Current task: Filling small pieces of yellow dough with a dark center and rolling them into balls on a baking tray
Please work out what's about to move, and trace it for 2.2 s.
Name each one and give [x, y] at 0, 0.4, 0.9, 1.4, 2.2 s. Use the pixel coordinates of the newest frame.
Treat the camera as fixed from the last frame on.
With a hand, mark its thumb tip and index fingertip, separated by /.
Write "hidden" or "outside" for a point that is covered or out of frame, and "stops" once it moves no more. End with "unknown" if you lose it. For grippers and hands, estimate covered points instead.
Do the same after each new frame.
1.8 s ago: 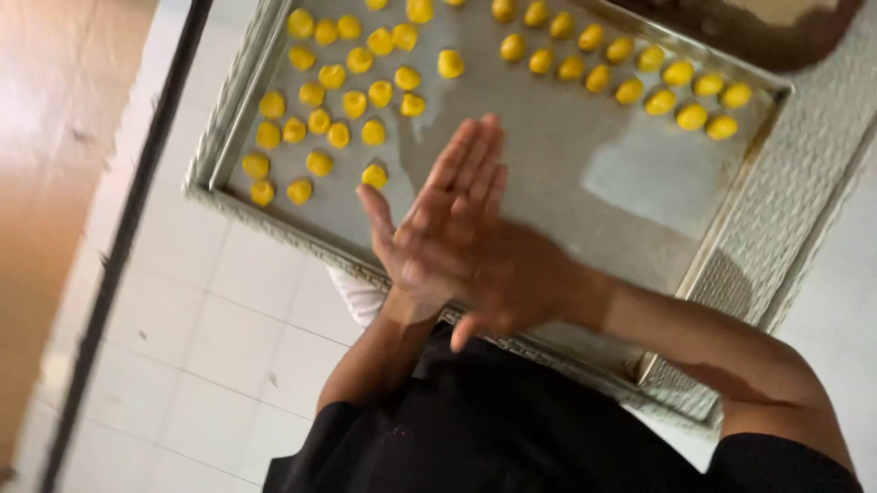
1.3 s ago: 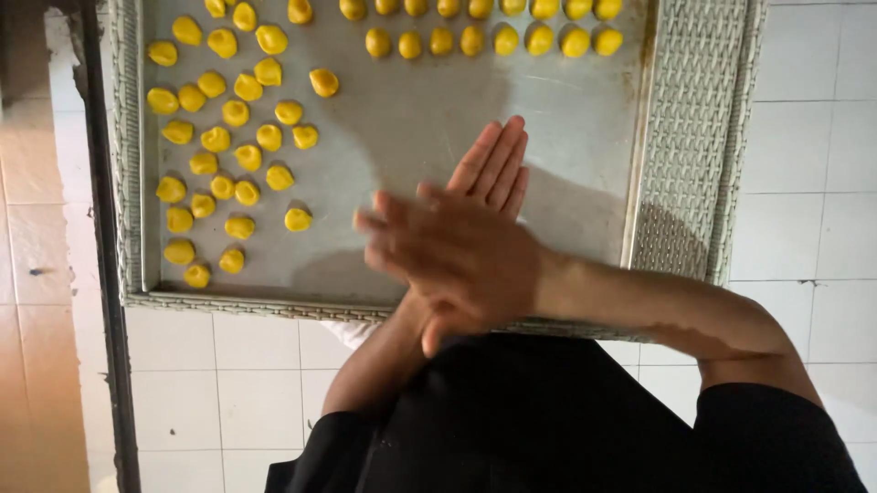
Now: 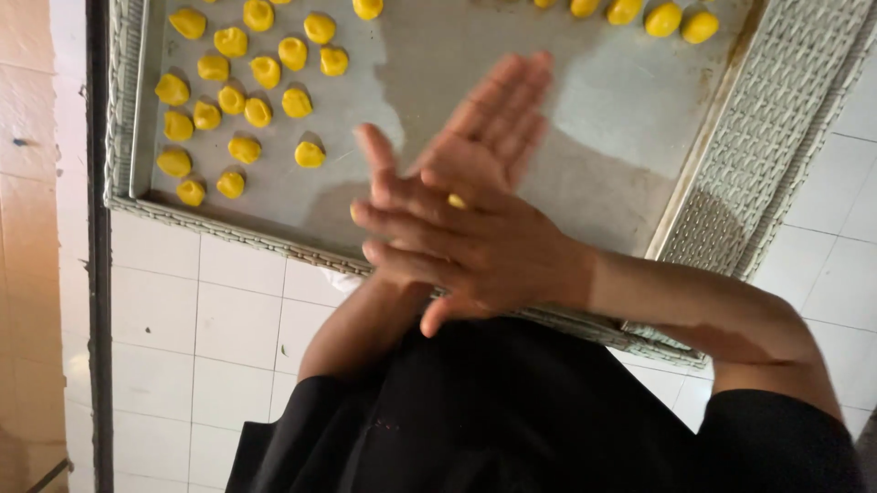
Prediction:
yellow dough ball: [456, 201] [446, 186] hidden hidden hidden
left hand: [348, 137]/[507, 65] [335, 128]/[466, 55] [333, 146]/[462, 53] [318, 144]/[463, 62] [292, 146]/[414, 76]
right hand: [419, 333]/[363, 244] [437, 332]/[382, 244] [387, 312]/[331, 214] [382, 284]/[335, 165] [398, 253]/[353, 137]

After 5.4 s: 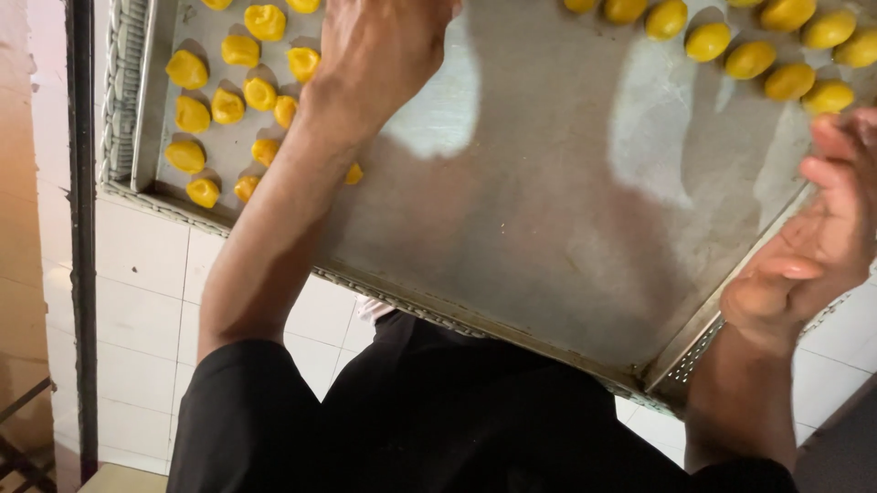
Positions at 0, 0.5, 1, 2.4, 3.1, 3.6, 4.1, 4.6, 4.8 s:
yellow dough piece: hidden [503, 135] [492, 205] [437, 274] [444, 290] [444, 262] [437, 276] [444, 306] [448, 308]
left hand: [439, 8]/outside [509, 147]/[506, 118] [461, 204]/[473, 179] [376, 208]/[506, 218] [430, 228]/[512, 222] [431, 227]/[513, 205] [415, 238]/[506, 238] [424, 289]/[526, 272] [416, 298]/[527, 275]
right hand: [809, 274]/[796, 159] [594, 217]/[633, 156] [493, 216]/[494, 183] [450, 267]/[439, 216] [452, 257]/[444, 203] [445, 267]/[440, 208] [445, 296]/[435, 212] [446, 293]/[436, 251] [452, 297]/[443, 247]

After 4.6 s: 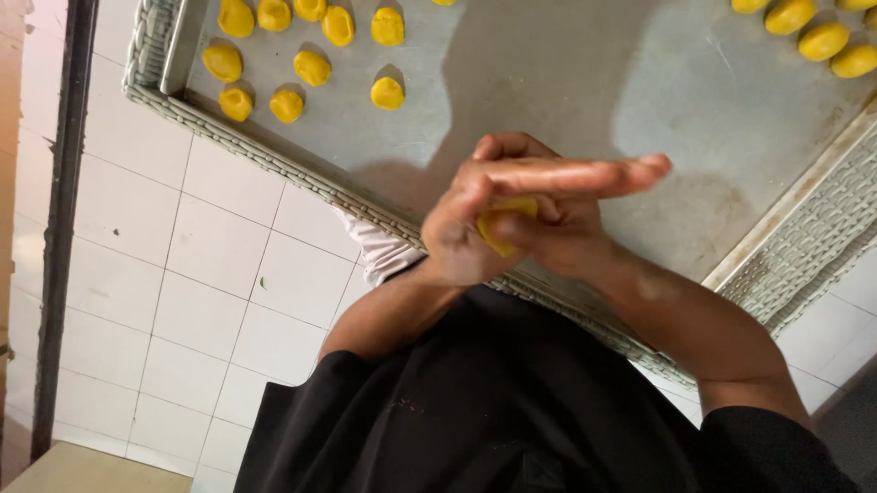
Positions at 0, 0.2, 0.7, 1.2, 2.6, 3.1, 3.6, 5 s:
yellow dough piece: [504, 225] [508, 226] [500, 236] [505, 224] [500, 225] [506, 232] [512, 253] [521, 226]
left hand: [499, 190]/[602, 181] [492, 199]/[598, 189] [521, 211]/[585, 129] [498, 201]/[548, 158] [516, 200]/[601, 131] [503, 214]/[598, 151] [500, 231]/[608, 170] [501, 213]/[599, 171]
right hand: [493, 225]/[500, 167] [502, 227]/[508, 162] [504, 213]/[494, 148] [504, 224]/[508, 148] [512, 239]/[518, 141] [512, 238]/[518, 161] [522, 223]/[523, 173] [503, 250]/[517, 147]

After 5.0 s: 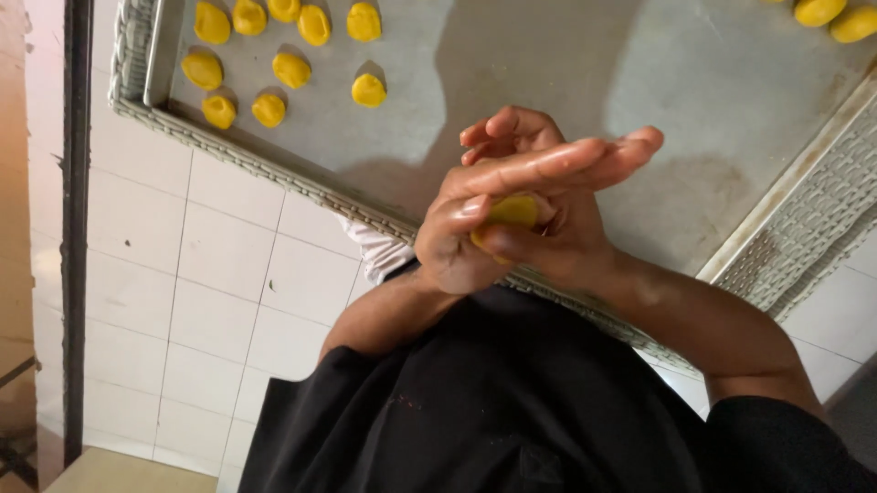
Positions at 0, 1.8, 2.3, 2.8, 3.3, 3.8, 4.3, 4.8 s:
yellow dough piece: [508, 219] [470, 188] [498, 164] [494, 168] [498, 169] [520, 171] [520, 173] [512, 176]
dark brown filling ball: hidden hidden [527, 182] [506, 168] [509, 168] [526, 173] [530, 171] [522, 170]
left hand: [485, 207]/[587, 159] [464, 141]/[516, 74] [496, 82]/[590, 29] [486, 82]/[593, 23] [489, 81]/[603, 19] [509, 77]/[615, 33] [500, 81]/[577, 8] [484, 87]/outside

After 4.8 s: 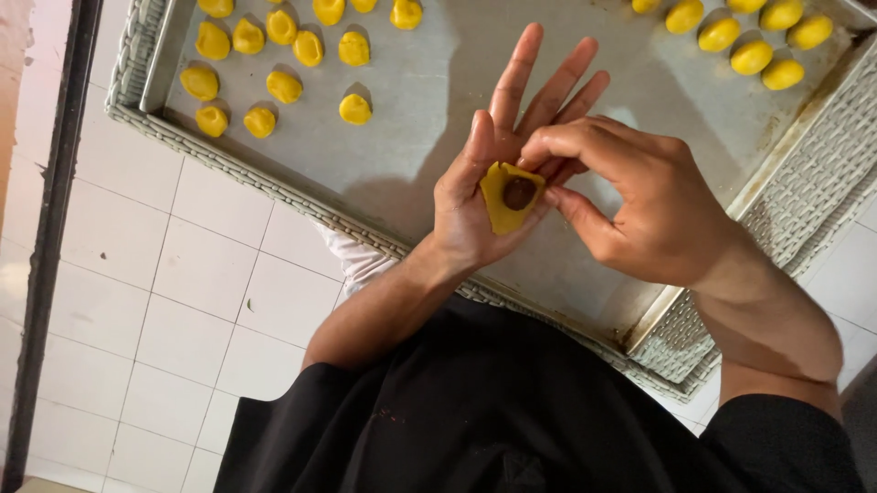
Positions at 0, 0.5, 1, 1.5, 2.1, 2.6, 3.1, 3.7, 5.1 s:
yellow dough piece: [510, 197] [501, 197] [492, 184] [494, 183] [497, 172] [500, 170] [505, 170] [494, 167] [546, 146]
dark brown filling ball: [518, 193] [507, 210] [498, 196] [503, 190] [499, 167] [501, 163] [509, 168] hidden [546, 145]
left hand: [488, 118]/[538, 36] [476, 107]/[564, 43] [453, 98]/[542, 61] [426, 113]/[506, 97] [423, 118]/[494, 106] [446, 112]/[488, 105] [455, 104]/[500, 111] [442, 106]/[490, 112] [523, 159]/[535, 121]
right hand: [551, 198]/[529, 157] [544, 203]/[546, 183] [503, 240]/[519, 204] [505, 211]/[524, 178] [505, 202]/[506, 151] [507, 209]/[499, 146] [510, 205]/[483, 147] [505, 188]/[498, 172] [553, 173]/[595, 98]

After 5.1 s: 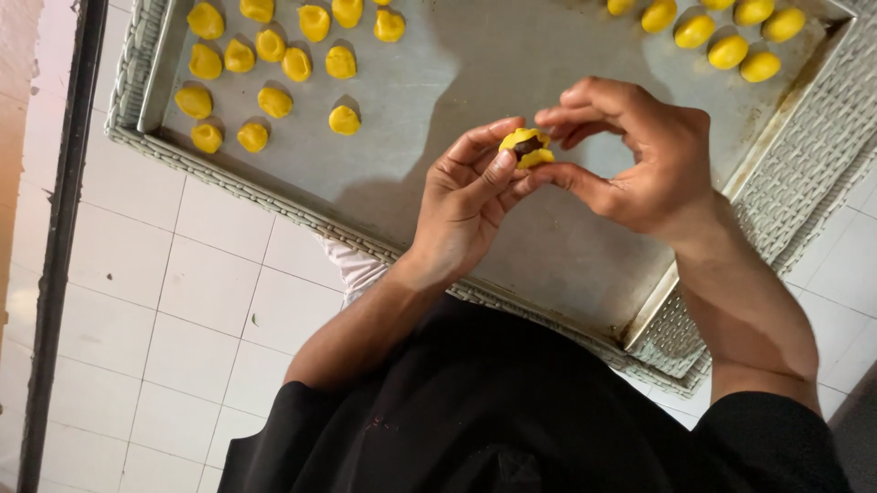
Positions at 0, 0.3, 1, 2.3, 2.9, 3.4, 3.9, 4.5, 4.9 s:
left hand: [505, 161]/[515, 123] [512, 167]/[515, 130] [522, 171]/[530, 141] [518, 159]/[515, 140] [521, 158]/[523, 123] [532, 174]/[525, 133] [520, 161]/[522, 131] [519, 161]/[529, 124] [538, 181]/[522, 119]
right hand: [535, 173]/[569, 98] [534, 166]/[568, 120] [538, 162]/[549, 140] [546, 164]/[591, 149] [541, 153]/[578, 146] [549, 176]/[581, 136] [531, 188]/[563, 145] [520, 184]/[553, 136] [531, 146]/[554, 163]

